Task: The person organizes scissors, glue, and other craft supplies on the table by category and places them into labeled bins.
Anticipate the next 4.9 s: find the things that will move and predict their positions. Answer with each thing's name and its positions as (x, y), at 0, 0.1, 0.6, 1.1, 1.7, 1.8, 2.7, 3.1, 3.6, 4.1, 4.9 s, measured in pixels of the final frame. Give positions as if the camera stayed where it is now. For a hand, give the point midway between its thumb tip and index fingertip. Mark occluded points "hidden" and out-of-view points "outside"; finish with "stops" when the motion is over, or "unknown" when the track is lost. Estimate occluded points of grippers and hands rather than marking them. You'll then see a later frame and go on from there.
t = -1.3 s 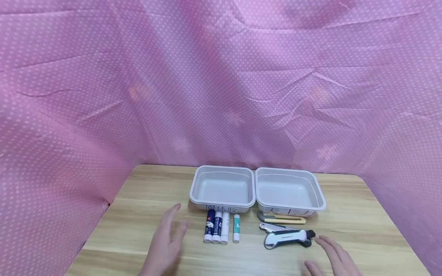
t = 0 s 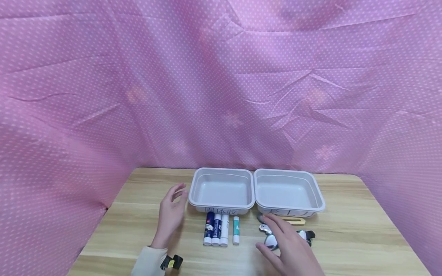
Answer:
left hand: (183, 187) (184, 187) (187, 188) (190, 191) stops
right hand: (254, 229) (250, 228) (236, 224) (231, 226) (230, 228) (229, 228) (229, 232) (231, 238) (234, 227) (239, 232) (240, 229)

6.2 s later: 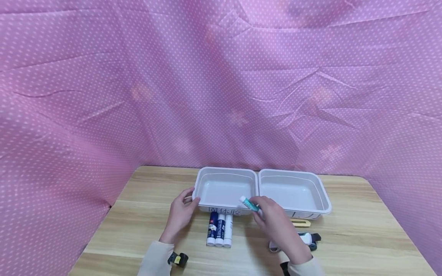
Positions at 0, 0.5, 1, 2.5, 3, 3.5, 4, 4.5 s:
small teal glue stick: (251, 205) (249, 197) (245, 190) (237, 187) (236, 191) (236, 192) stops
right hand: (248, 207) (247, 198) (243, 191) (235, 189) (235, 195) stops

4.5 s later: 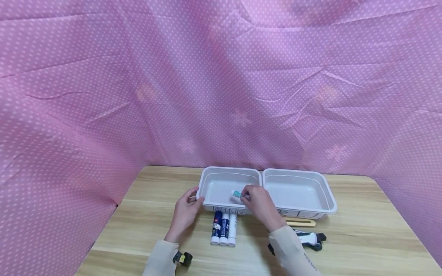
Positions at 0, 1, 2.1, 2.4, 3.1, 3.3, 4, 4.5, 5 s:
right hand: (238, 198) (238, 196) (239, 194) (238, 194) (236, 193) (236, 194) (230, 211) (229, 220) (226, 228)

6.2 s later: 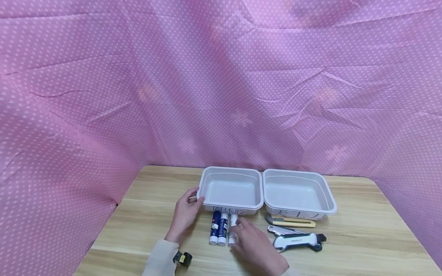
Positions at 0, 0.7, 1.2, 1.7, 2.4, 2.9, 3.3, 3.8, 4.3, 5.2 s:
white glue stick: (233, 229) (238, 229) (242, 228) (243, 232) (238, 229) (240, 221) (242, 215) (243, 211) (243, 204) (240, 196)
right hand: (228, 236) (231, 236) (236, 237) (243, 232) (239, 230) (241, 221) (244, 217) (244, 212) (244, 205) (242, 198)

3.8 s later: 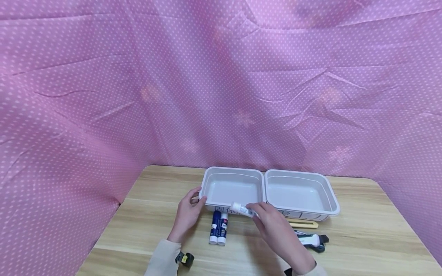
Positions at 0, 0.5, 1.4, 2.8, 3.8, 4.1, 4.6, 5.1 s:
white glue stick: (245, 211) (245, 204) (242, 196) (239, 195) (238, 201) stops
right hand: (246, 213) (246, 206) (244, 198) (238, 196) (237, 199) (237, 199) (236, 197) (234, 194)

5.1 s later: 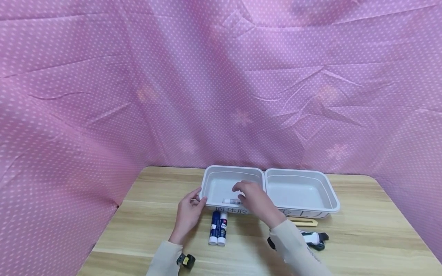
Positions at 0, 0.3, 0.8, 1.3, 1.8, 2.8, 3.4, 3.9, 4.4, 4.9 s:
blue glue stick with white cap: (222, 229) (222, 229) (222, 229) (222, 229) (222, 229) (225, 228) (238, 226) (241, 231) (239, 231) (239, 224)
right hand: (232, 194) (228, 200) (220, 216) (219, 226) (215, 231) (215, 242) (230, 235) (241, 232) (240, 233) (238, 227)

